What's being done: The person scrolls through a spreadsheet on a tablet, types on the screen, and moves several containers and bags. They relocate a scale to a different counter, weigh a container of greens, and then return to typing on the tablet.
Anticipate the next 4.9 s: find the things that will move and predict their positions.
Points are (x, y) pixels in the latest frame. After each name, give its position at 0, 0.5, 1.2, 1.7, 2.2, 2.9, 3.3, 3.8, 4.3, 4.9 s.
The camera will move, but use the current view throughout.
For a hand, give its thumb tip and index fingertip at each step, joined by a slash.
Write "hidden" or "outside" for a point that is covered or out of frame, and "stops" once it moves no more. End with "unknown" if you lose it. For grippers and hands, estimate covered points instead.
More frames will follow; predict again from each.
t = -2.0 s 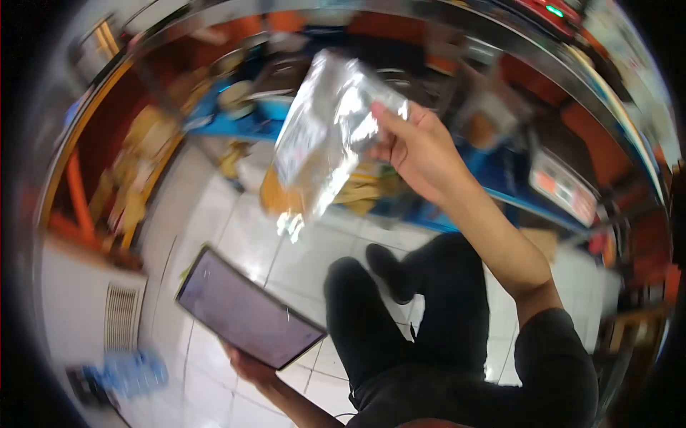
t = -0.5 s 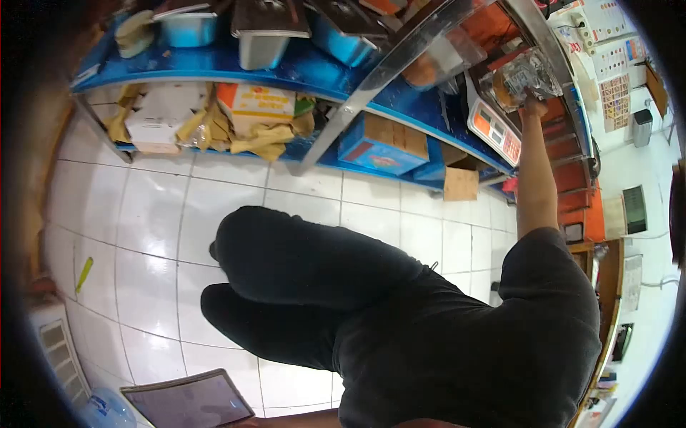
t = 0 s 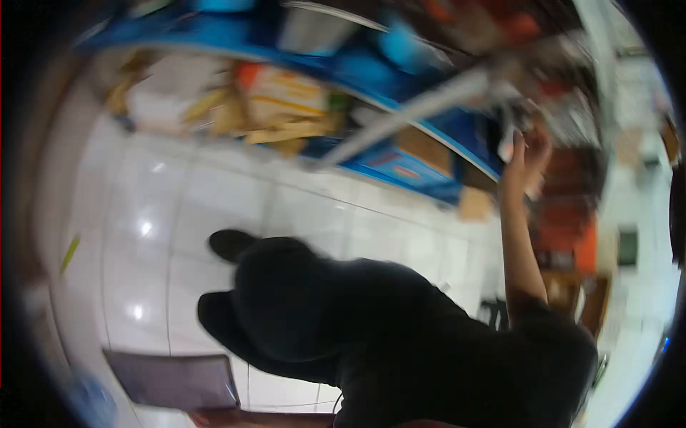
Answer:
tablet with yellowish case: (174, 381) outside outside (232, 425) (200, 401) (226, 327) (432, 188) (444, 263) (509, 250) (513, 236)
lime green utensil: (70, 254) (70, 254) (67, 263) (32, 174) outside outside stops
left hand: (189, 395)/(179, 377) outside outside outside/(231, 427) outside/(197, 411) (243, 401)/(190, 354) (409, 305)/(353, 224) (426, 350)/(412, 310) (500, 302)/(487, 262) (505, 273)/(481, 229)
right hand: (520, 134)/(533, 129) (128, 244)/(125, 242) (74, 259)/(69, 252) (52, 182)/(49, 166) outside (447, 211)/(433, 170) (522, 199)/(514, 190) (454, 241)/(443, 233) (529, 235)/(520, 225) (524, 242)/(528, 208)

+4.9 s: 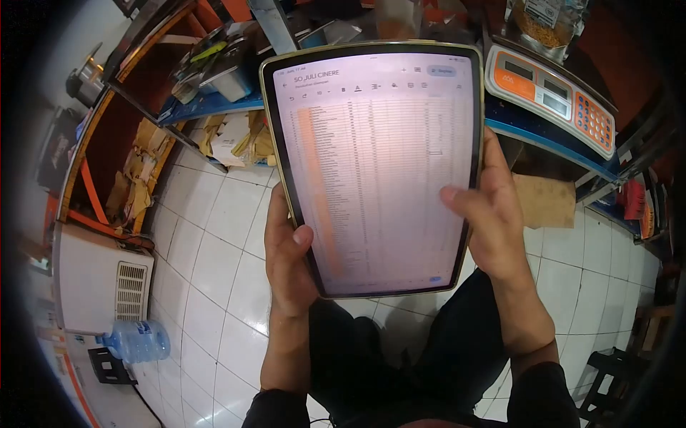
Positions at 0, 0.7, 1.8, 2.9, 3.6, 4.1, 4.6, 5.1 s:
tablet with yellowish case: (375, 171) (350, 156) (326, 163) (336, 160) (335, 156) (339, 157) (336, 159) (331, 156)
left hand: (307, 226)/(302, 170) (310, 223)/(276, 173) (283, 207)/(261, 166) (328, 226)/(266, 163) (360, 220)/(274, 163) (352, 231)/(270, 168) (356, 224)/(271, 165) (334, 226)/(262, 169)
right hand: (452, 189)/(457, 120) (411, 145)/(414, 125) (378, 227)/(397, 123) (393, 210)/(414, 119) (382, 203)/(414, 119) (382, 206)/(414, 128) (412, 193)/(421, 122) (423, 172)/(422, 118)

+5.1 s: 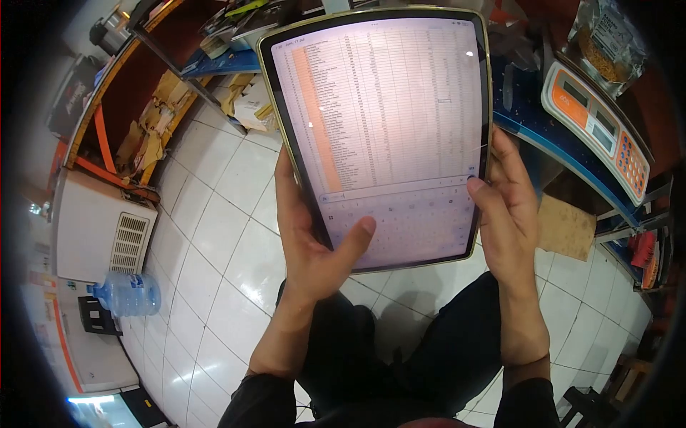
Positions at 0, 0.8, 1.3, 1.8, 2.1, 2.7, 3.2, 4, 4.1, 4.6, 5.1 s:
tablet with yellowish case: (382, 139) (374, 136) (377, 134) (380, 134) (381, 135) (373, 136) (380, 142) (396, 121) (399, 122) (408, 131) (417, 137)
left hand: (369, 220)/(294, 139) (351, 225)/(283, 145) (357, 226)/(290, 143) (355, 229)/(291, 141) (355, 230)/(292, 144) (343, 226)/(287, 141) (313, 210)/(277, 141) (348, 230)/(295, 144) (345, 230)/(291, 148) (364, 213)/(302, 139) (404, 214)/(326, 126)
right hand: (479, 180)/(487, 121) (449, 190)/(465, 118) (446, 187)/(453, 122) (441, 198)/(461, 121) (442, 199)/(466, 120) (424, 218)/(499, 113) (418, 232)/(500, 113) (450, 208)/(501, 113) (453, 207)/(511, 110) (468, 202)/(509, 110) (473, 209)/(504, 110)

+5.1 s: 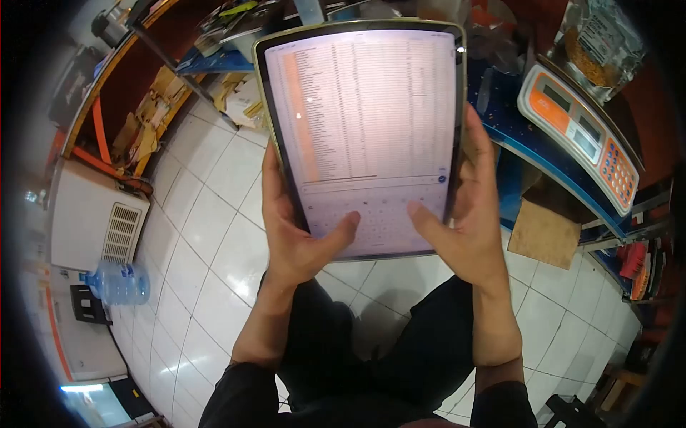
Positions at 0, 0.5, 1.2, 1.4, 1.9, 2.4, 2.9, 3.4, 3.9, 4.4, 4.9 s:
tablet with yellowish case: (364, 141) (342, 141) (323, 146) (319, 151) (307, 164) (298, 145) (277, 145) (271, 152) (291, 155) (305, 152) (290, 169)
silver foil pouch of orange flakes: (596, 51) (596, 51) (596, 51) (596, 51) (596, 51) (601, 47) (535, 6) (498, 24) stops
left hand: (354, 213)/(283, 131) (348, 218)/(271, 134) (294, 213)/(249, 143) (284, 218)/(245, 145) (260, 224)/(239, 146) (220, 199)/(258, 139) (211, 201)/(236, 147) (206, 213)/(229, 152) (233, 203)/(247, 145) (238, 202)/(255, 143) (210, 207)/(273, 154)
right hand: (420, 211)/(460, 113) (414, 197)/(456, 106) (415, 196)/(435, 104) (402, 201)/(431, 102) (340, 257)/(412, 117) unknown

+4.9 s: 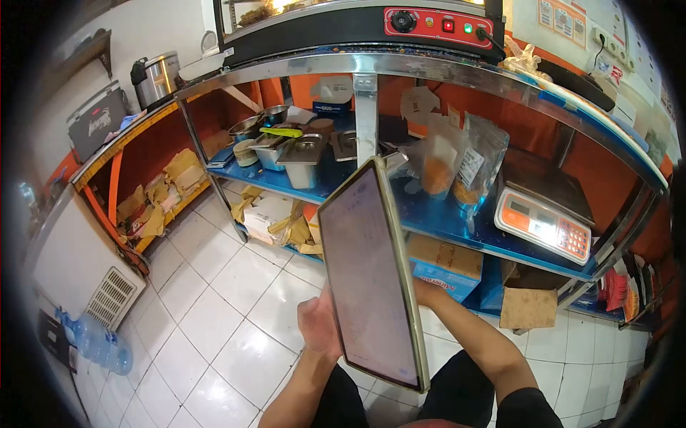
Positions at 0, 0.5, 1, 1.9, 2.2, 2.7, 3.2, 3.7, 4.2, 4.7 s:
tablet with yellowish case: (371, 276) (334, 285) (324, 285) (349, 288) (356, 286) (359, 285) (364, 282) (362, 281) (372, 279) (369, 278)
white and orange digital scale: (544, 209) (544, 209) (544, 209) (544, 209) (544, 209) (547, 205) (551, 210) (551, 230) (549, 225) (551, 222)
left hand: (313, 298)/(349, 267) (299, 296)/(344, 267) (309, 301)/(336, 264) (323, 301)/(356, 262) (320, 300)/(352, 261) (303, 291)/(346, 280) (300, 290)/(341, 272) (302, 284)/(342, 271) (310, 282)/(351, 267) (312, 277)/(349, 267)
right hand: (380, 302)/(367, 282) (381, 305)/(373, 290) (383, 307)/(375, 291) (461, 224)/(451, 216) (540, 245)/(531, 238) (559, 235)/(547, 228) (560, 249)/(553, 245) (558, 277)/(560, 269) (559, 268)/(558, 251) (565, 278)/(567, 258)

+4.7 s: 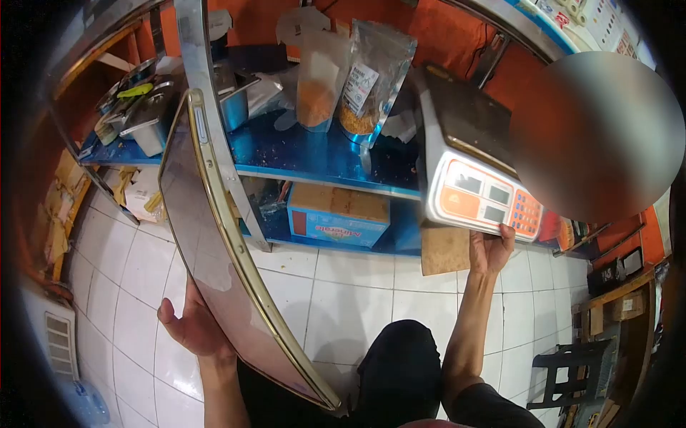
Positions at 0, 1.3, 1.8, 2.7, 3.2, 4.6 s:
white and orange digital scale: (477, 155) (650, 274) hidden (600, 112) stops
thin red straw: hidden hidden hidden (620, 139) hidden (637, 141)

